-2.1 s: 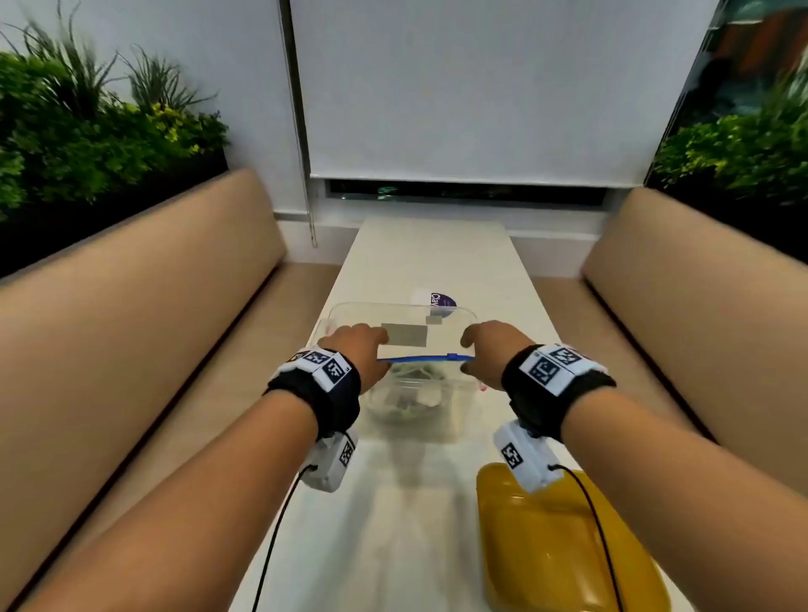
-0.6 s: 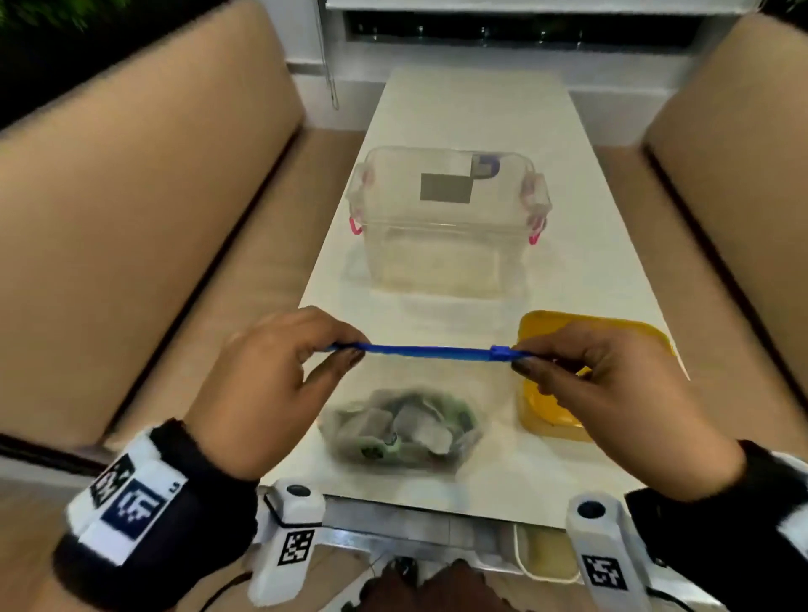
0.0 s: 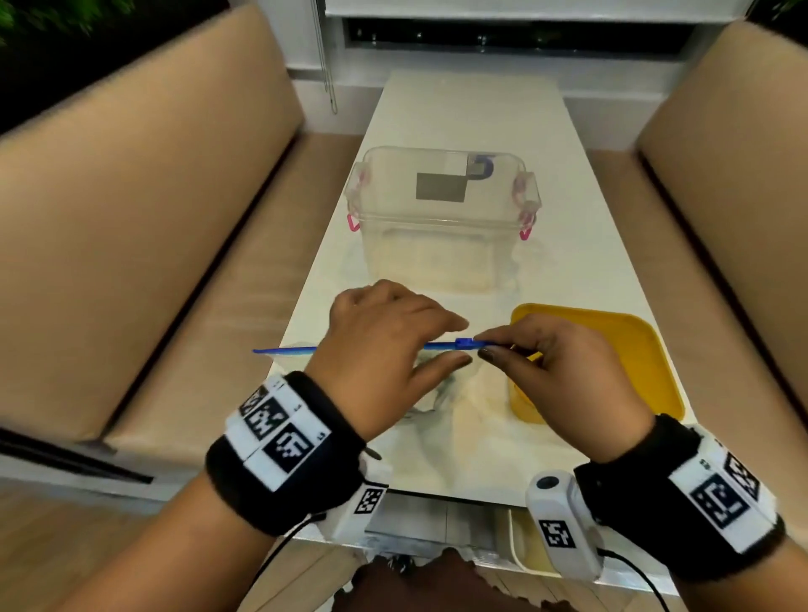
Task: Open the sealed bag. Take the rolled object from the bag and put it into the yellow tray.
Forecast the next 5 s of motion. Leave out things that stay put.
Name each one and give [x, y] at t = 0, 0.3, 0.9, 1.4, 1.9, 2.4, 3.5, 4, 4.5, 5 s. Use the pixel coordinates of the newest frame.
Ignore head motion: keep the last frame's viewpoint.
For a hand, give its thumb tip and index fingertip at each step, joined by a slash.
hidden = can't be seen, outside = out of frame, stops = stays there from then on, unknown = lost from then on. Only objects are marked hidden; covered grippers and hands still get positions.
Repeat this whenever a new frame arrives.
clear zip bag with blue seal: [423, 394] [429, 390] [420, 369] [416, 387] [420, 367] [410, 359] [401, 368] [404, 392] [402, 387] [401, 383]
left hand: [470, 353]/[466, 333] [474, 340]/[461, 348] [334, 316]/[331, 322] [380, 351]/[371, 338] [354, 338]/[361, 309] [382, 333]/[379, 328] [368, 341]/[380, 277] [395, 378]/[412, 351] [381, 393]/[410, 321] [384, 391]/[404, 321]
right hand: [484, 349]/[468, 340] [484, 342]/[467, 340] [524, 319]/[513, 304] [462, 344]/[448, 350] [519, 326]/[493, 333] [445, 302]/[456, 321] [441, 349]/[417, 346] [423, 389]/[423, 353] [408, 402]/[389, 368] [417, 385]/[398, 380]

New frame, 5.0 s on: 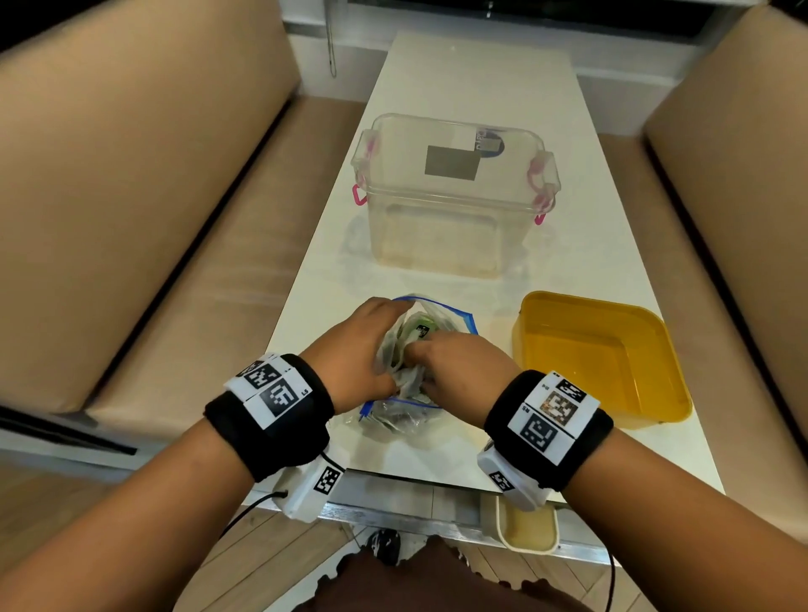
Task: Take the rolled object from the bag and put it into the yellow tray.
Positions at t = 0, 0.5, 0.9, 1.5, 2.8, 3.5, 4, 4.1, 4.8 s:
clear zip bag with blue seal: [408, 368] [423, 320] [434, 319] [474, 278] stops
bunch of tea bags: hidden [442, 311] [492, 271] [492, 303] [470, 250] [468, 262] [488, 267] [496, 272] [521, 273]
tea bag with green tag: hidden hidden hidden [495, 369] [476, 316] [545, 320] [564, 286] [566, 288] [571, 285]
tea bag with green tag: hidden hidden hidden hidden [512, 239] [507, 276] [520, 285] [527, 284] hidden
left hand: [393, 378]/[417, 305] [407, 332]/[412, 268] [422, 237]/[431, 230] [521, 252]/[533, 264] [491, 248]/[488, 231] [485, 267]/[484, 261] [509, 273]/[509, 264] [522, 280]/[518, 269] [551, 284]/[546, 273]
right hand: [426, 372]/[406, 366] [457, 311]/[444, 297] [499, 268]/[490, 252] [495, 283]/[482, 270] [476, 321]/[489, 313] [552, 312]/[550, 287] [588, 279]/[590, 273] [588, 279]/[592, 274] [579, 290]/[583, 268]

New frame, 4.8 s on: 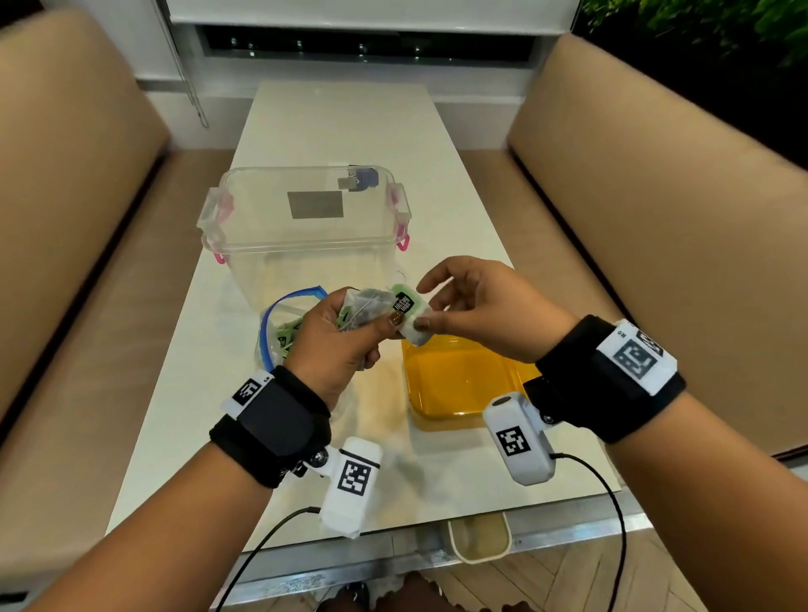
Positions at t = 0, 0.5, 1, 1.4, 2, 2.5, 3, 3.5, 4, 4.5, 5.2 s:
bunch of tea bags: [365, 309] [360, 303] [385, 324] [355, 323] [336, 329] [338, 330] [343, 319] [353, 307] [353, 309] [354, 309] [321, 320]
tea bag with green tag: [409, 313] [406, 309] [430, 343] [438, 328] [420, 342] [417, 338] [419, 339] [419, 339] [419, 339] [419, 339] hidden
tea bag with green tag: hidden hidden hidden [392, 341] [375, 346] [378, 347] [382, 339] [393, 289] [396, 299] [400, 299] [421, 341]
left hand: [396, 314]/[388, 305] [391, 309]/[382, 297] [411, 336]/[399, 333] [382, 330]/[373, 318] [363, 333]/[354, 323] [366, 334]/[357, 324] [363, 318]/[362, 314] [372, 300]/[375, 295] [372, 309]/[377, 306] [375, 309]/[379, 305] [342, 313]/[349, 313]
right hand: [415, 317]/[419, 294] [422, 316]/[429, 318] [427, 308]/[417, 308] [452, 311]/[447, 314] [430, 317]/[426, 322] [432, 314]/[429, 317] [375, 320]/[381, 318] [408, 303]/[405, 295] [415, 290]/[407, 286] [419, 287]/[412, 281] [423, 327]/[422, 325]

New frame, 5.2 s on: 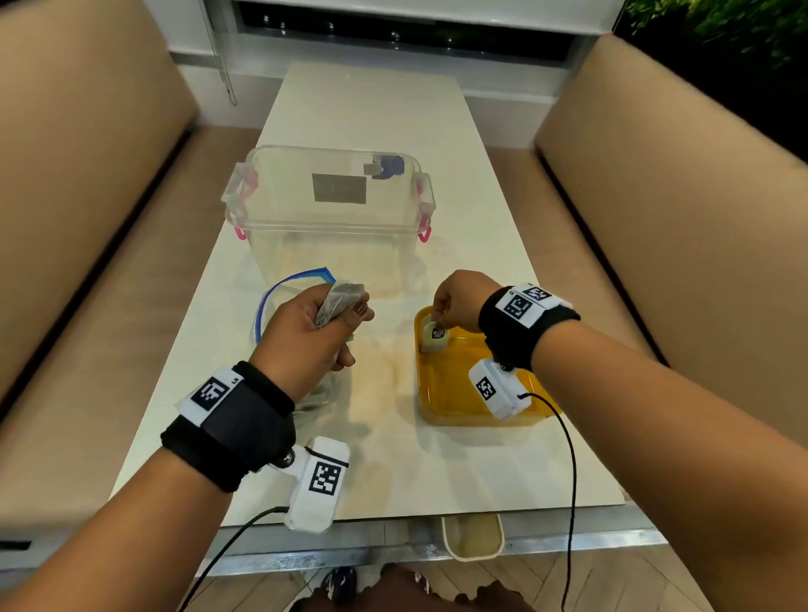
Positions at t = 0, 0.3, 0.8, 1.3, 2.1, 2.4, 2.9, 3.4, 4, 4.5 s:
bunch of tea bags: [338, 304] [331, 309] [355, 308] [355, 307] [364, 323] [376, 326] [362, 308] [329, 312] [334, 314] [361, 316]
tea bag with green tag: hidden hidden [363, 300] [405, 296] [423, 315] [422, 311] [414, 292] [435, 342] stops
left hand: [360, 299]/[367, 300] [353, 304]/[358, 303] [378, 313]/[378, 311] [377, 290]/[379, 298] [384, 295]/[406, 305] [402, 313]/[413, 323] [383, 299]/[395, 298] [347, 305]/[362, 301] [357, 306]/[371, 309] [382, 317]/[386, 317]
right hand: [438, 321]/[437, 319] [434, 321]/[434, 316] [378, 288]/[381, 287] [418, 276]/[417, 272] [429, 292]/[418, 287] [437, 287]/[423, 283] [429, 271]/[425, 270] [437, 328]/[437, 327] [440, 320]/[442, 317] [362, 318]/[372, 309]

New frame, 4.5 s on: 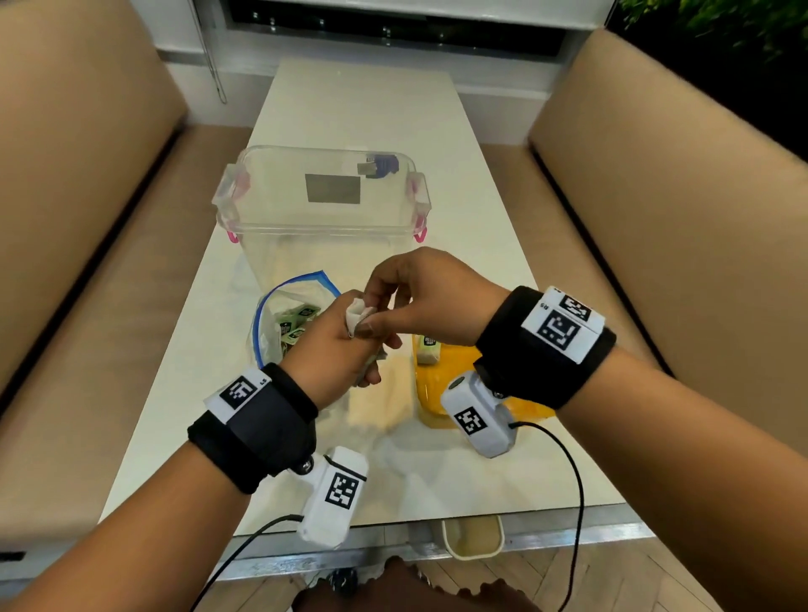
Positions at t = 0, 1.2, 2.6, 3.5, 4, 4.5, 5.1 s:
bunch of tea bags: [359, 321] [363, 327] [367, 335] [326, 344] [340, 361] [349, 350] hidden
tea bag with green tag: [360, 314] [399, 293] [409, 318] [429, 352] [428, 352] [429, 363] [429, 363]
tea bag with green tag: hidden hidden hidden hidden hidden [353, 339] [393, 307]
left hand: [380, 321]/[384, 320] [397, 314]/[400, 313] [403, 329]/[403, 323] [365, 330]/[365, 323] [354, 311]/[367, 326] [313, 259]/[376, 284] [372, 294]/[381, 319]
right hand: [360, 323]/[370, 313] [407, 302]/[410, 281] [426, 289]/[417, 294] [437, 336]/[438, 334] [436, 330]/[438, 324] [355, 331]/[371, 324] [398, 287]/[405, 279]

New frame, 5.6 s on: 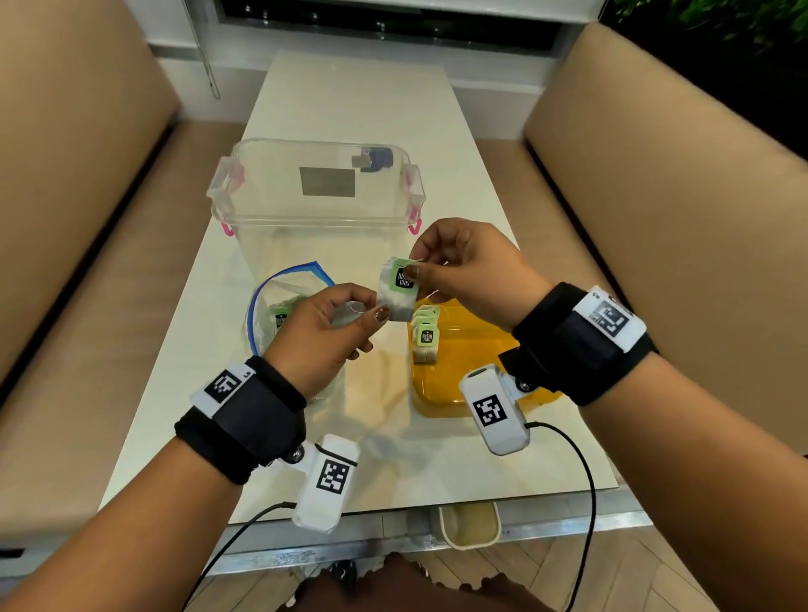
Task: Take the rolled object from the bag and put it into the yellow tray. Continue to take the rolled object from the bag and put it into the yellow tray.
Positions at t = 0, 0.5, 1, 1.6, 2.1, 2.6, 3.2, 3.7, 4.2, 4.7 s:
clear zip bag with blue seal: [280, 315] [280, 315] [280, 315] [280, 315] [280, 315] [280, 315] [280, 315] [280, 315] [280, 315] [270, 347]
tea bag with green tag: [399, 289] [436, 344] [426, 351] [427, 349] [427, 349] [427, 349] [427, 349] hidden hidden hidden
tea bag with green tag: [347, 314] [339, 331] [333, 336] [360, 345] [376, 321] [414, 318] [442, 355] [427, 364] [427, 360] hidden
left hand: [384, 308]/[382, 304] [335, 313]/[354, 293] [331, 318]/[349, 300] [356, 305]/[378, 300] [369, 311]/[403, 325] [398, 324]/[390, 318] [403, 351]/[396, 343] [410, 367]/[402, 360] [380, 316]/[381, 308] [272, 359]/[277, 336]
right hand: [410, 268]/[415, 264] [447, 321]/[448, 324] [445, 331]/[445, 342] [380, 301]/[380, 303] [400, 301]/[395, 298] [422, 310]/[424, 306] [451, 339]/[452, 340] [438, 350]/[438, 351] [429, 317]/[438, 318] [310, 329]/[313, 340]

